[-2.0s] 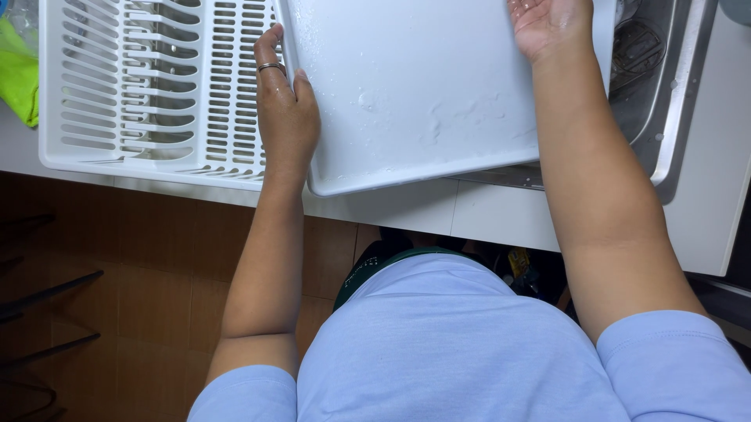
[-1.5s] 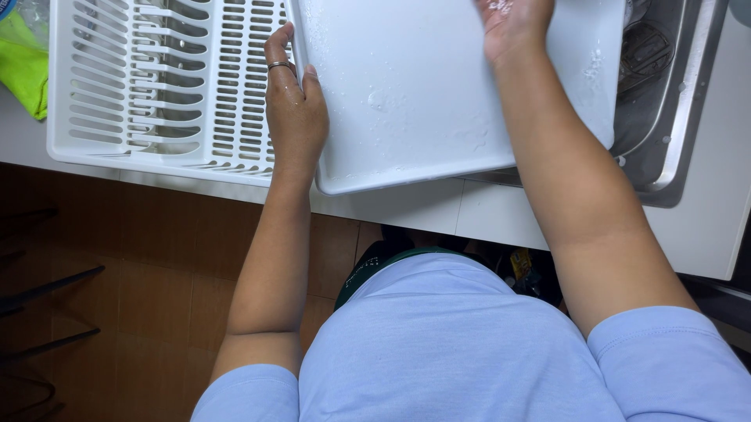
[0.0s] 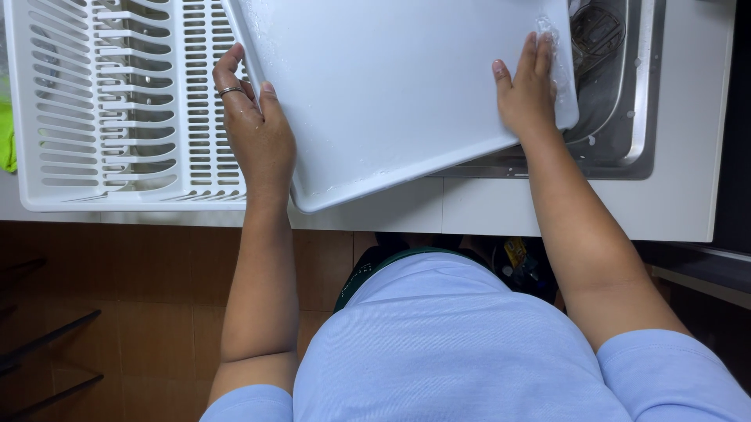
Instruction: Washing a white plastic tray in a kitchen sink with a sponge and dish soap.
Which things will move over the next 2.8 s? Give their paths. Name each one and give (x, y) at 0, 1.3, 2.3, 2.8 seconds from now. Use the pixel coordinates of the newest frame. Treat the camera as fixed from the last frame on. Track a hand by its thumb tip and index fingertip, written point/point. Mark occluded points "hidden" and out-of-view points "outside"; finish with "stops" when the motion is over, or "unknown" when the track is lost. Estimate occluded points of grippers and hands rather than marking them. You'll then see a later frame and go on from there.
white rectangular plastic tray: (399, 64) (386, 66) (377, 61) (417, 50)
left hand: (264, 90)/(239, 51) (251, 92)/(221, 50) (240, 87)/(203, 34) (265, 91)/(239, 49)
right hand: (491, 68)/(527, 33) (498, 92)/(519, 49) (541, 67)/(542, 60) (597, 56)/(597, 56)

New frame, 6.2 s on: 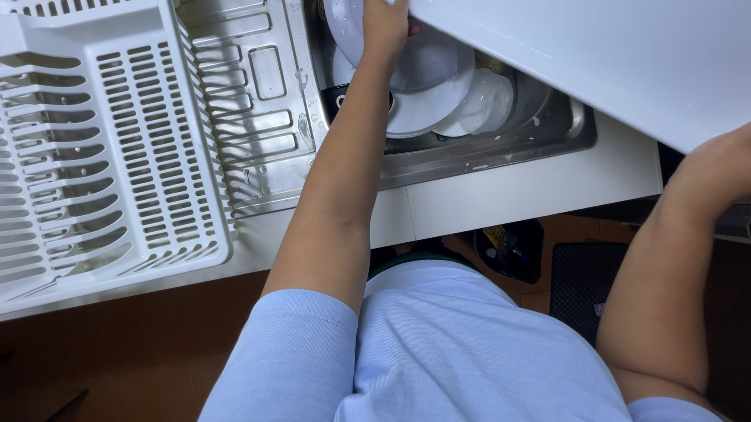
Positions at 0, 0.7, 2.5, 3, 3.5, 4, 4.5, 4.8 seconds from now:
white rectangular plastic tray: (640, 29) (627, 30) (598, 52) (580, 53) (560, 17) outside outside outside
left hand: outside (517, 99)/(529, 49) (404, 32)/(388, 24) (381, 55)/(370, 33) (279, 60)/(282, 14) (212, 16)/(230, 25) outside outside
right hand: outside (704, 92)/(702, 92) unknown

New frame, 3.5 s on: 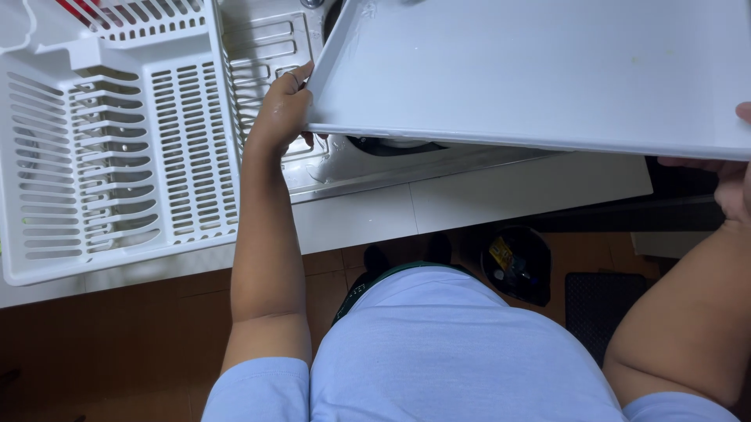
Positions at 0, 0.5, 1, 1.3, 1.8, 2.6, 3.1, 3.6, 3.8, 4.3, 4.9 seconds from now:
white rectangular plastic tray: (534, 64) (508, 4) outside outside outside outside outside outside outside outside (291, 36)
left hand: (306, 99)/(311, 67) (259, 61)/(272, 68) (306, 37)/(257, 37) outside outside outside outside outside (131, 7)/outside (151, 110)/(171, 83) (180, 216)/(206, 172)
right hand: (740, 110)/(695, 111) outside/(742, 6) outside outside outside outside outside outside outside (480, 17)/(452, 3) outside

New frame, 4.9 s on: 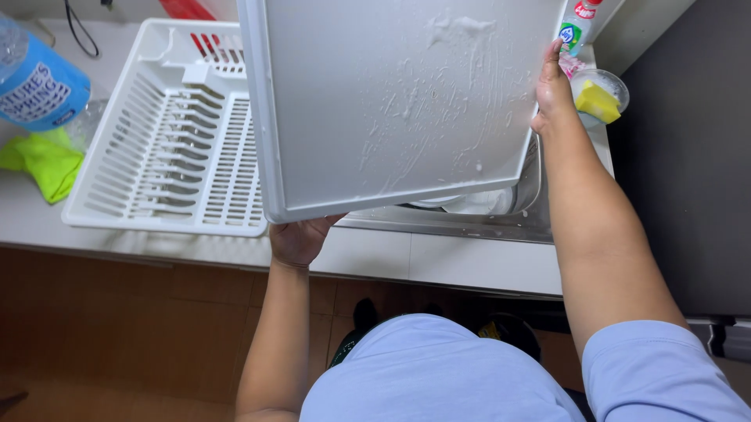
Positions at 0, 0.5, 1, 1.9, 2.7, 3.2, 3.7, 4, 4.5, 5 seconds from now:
white rectangular plastic tray: (405, 94) (404, 161) (420, 173) (412, 166) stops
left hand: (278, 197)/(308, 171) (297, 264)/(312, 250) (342, 259)/(340, 269) (336, 239)/(325, 253) (319, 228)/(307, 231) (322, 232)/(316, 239) (326, 228)/(320, 239) (326, 229)/(320, 238) (326, 226)/(320, 234) (324, 217)/(320, 227)
right hand: (562, 41)/(545, 49) (523, 77)/(517, 88) (497, 91)/(501, 111) (428, 134)/(446, 104) (430, 143)/(442, 115) (443, 119)/(461, 91) (445, 99)/(441, 99) (443, 103)/(432, 112) (341, 227)/(337, 186) (448, 192)/(459, 163)

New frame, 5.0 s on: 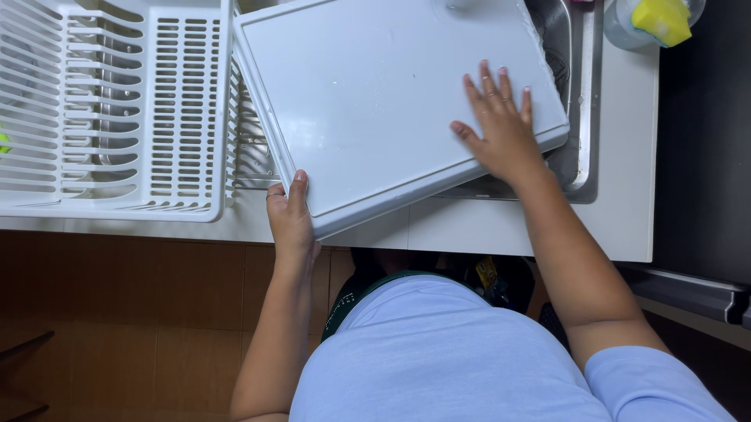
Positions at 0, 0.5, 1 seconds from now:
white rectangular plastic tray: (397, 94) (384, 96) (371, 93)
right hand: (452, 127)/(467, 80) (529, 89)/(552, 75) (529, 87)/(545, 79)

